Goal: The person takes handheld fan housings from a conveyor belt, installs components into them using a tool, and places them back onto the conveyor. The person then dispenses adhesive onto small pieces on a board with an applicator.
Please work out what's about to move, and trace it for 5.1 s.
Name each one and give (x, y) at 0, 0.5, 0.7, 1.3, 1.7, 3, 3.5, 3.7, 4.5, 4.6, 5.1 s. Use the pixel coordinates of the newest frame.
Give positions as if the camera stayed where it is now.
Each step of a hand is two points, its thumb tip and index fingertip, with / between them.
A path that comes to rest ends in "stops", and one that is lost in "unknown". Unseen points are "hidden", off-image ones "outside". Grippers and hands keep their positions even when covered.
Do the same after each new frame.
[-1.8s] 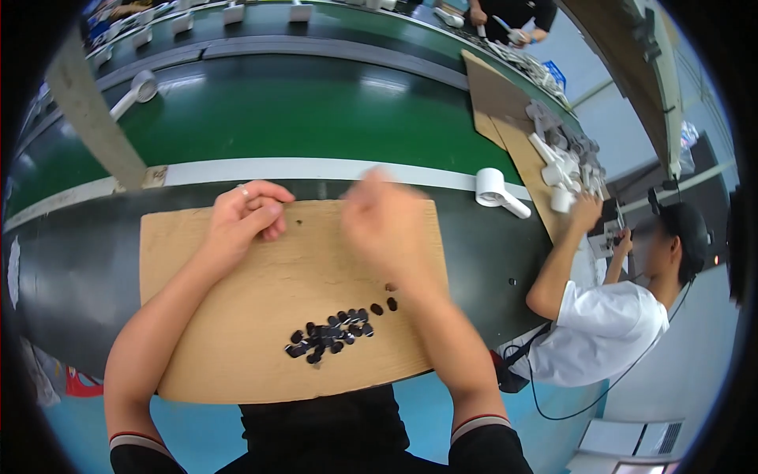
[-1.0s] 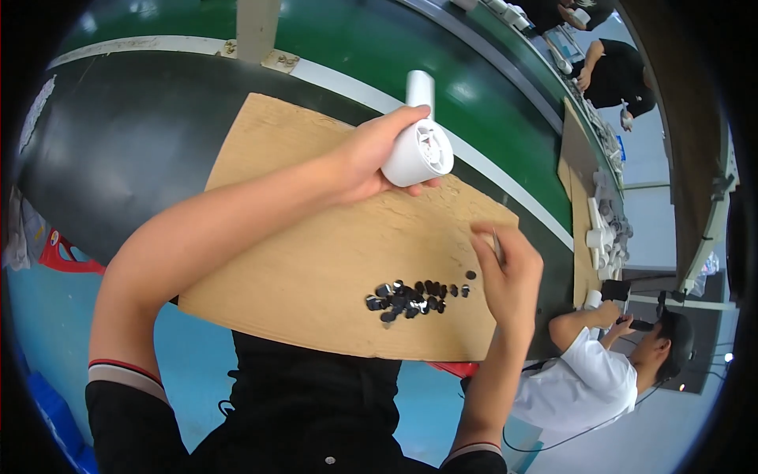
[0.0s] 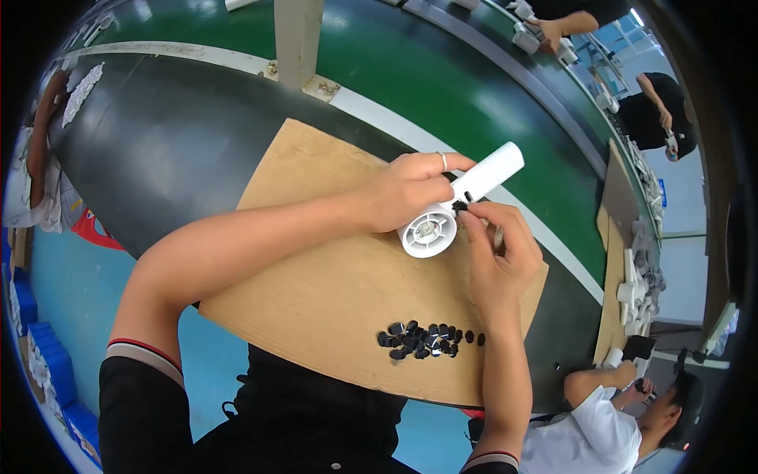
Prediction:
white handheld fan housing: (452, 206) (447, 201) (444, 197) (447, 206) (451, 208) (454, 209) (466, 166) (469, 167) (503, 95) stops
small clear pointed tool: (499, 238) (486, 242) (503, 233) (454, 223) (452, 229) (446, 233) (435, 231) (432, 232) (425, 234) stops
left hand: (446, 192)/(475, 174) (450, 195)/(470, 169) (449, 196)/(472, 164) (435, 208)/(472, 178) (434, 209)/(475, 184) (432, 208)/(470, 190) (447, 162)/(440, 161) (447, 153)/(441, 161) (400, 76)/(414, 89) (405, 85)/(424, 94) (418, 114)/(432, 120)
right hand: (469, 214)/(474, 205) (459, 222)/(464, 204) (467, 223)/(465, 209) (449, 233)/(456, 222) (446, 241)/(452, 226) (442, 241)/(449, 230) (434, 242)/(445, 238) (432, 241)/(445, 238) (435, 240)/(439, 237) (434, 240)/(439, 236) (423, 243)/(437, 236)

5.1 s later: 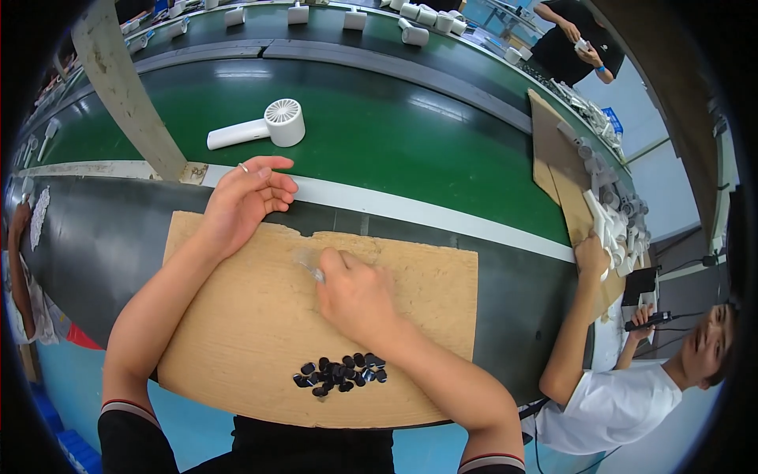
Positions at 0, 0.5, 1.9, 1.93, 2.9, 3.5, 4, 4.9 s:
small clear pointed tool: (317, 274) (284, 263) (291, 266) (293, 266) (295, 268) hidden hidden (385, 233)
left hand: (264, 168)/(287, 164) (255, 169)/(275, 162) (268, 176)/(284, 169) (269, 177)/(285, 170) (275, 181)/(291, 175) (328, 207)/(336, 195) (359, 180)/(362, 173) (319, 224)/(325, 213)
right hand: (325, 281)/(332, 271) (313, 281)/(317, 265) (317, 282)/(322, 270) (318, 282)/(323, 270) (319, 283)/(326, 271) (344, 267)/(349, 258) (340, 249)/(338, 232) (356, 253)/(384, 250)

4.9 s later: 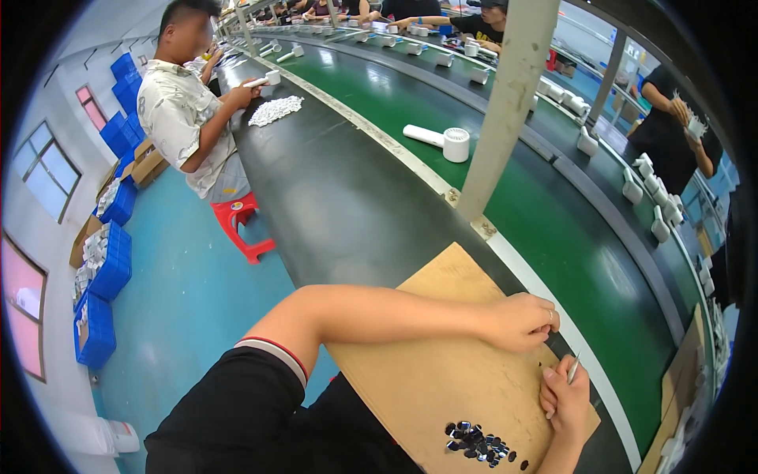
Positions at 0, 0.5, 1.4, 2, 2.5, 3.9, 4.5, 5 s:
small clear pointed tool: (573, 370) (587, 375) (548, 366) (545, 369) (545, 370) (547, 373) (544, 368) (559, 376)
right hand: (547, 371)/(565, 380) (580, 362)/(580, 379) (551, 367)/(560, 367) (547, 369)/(554, 370) (547, 371)/(554, 371) (547, 371)/(556, 373) (545, 371)/(554, 369) (556, 371)/(561, 378)

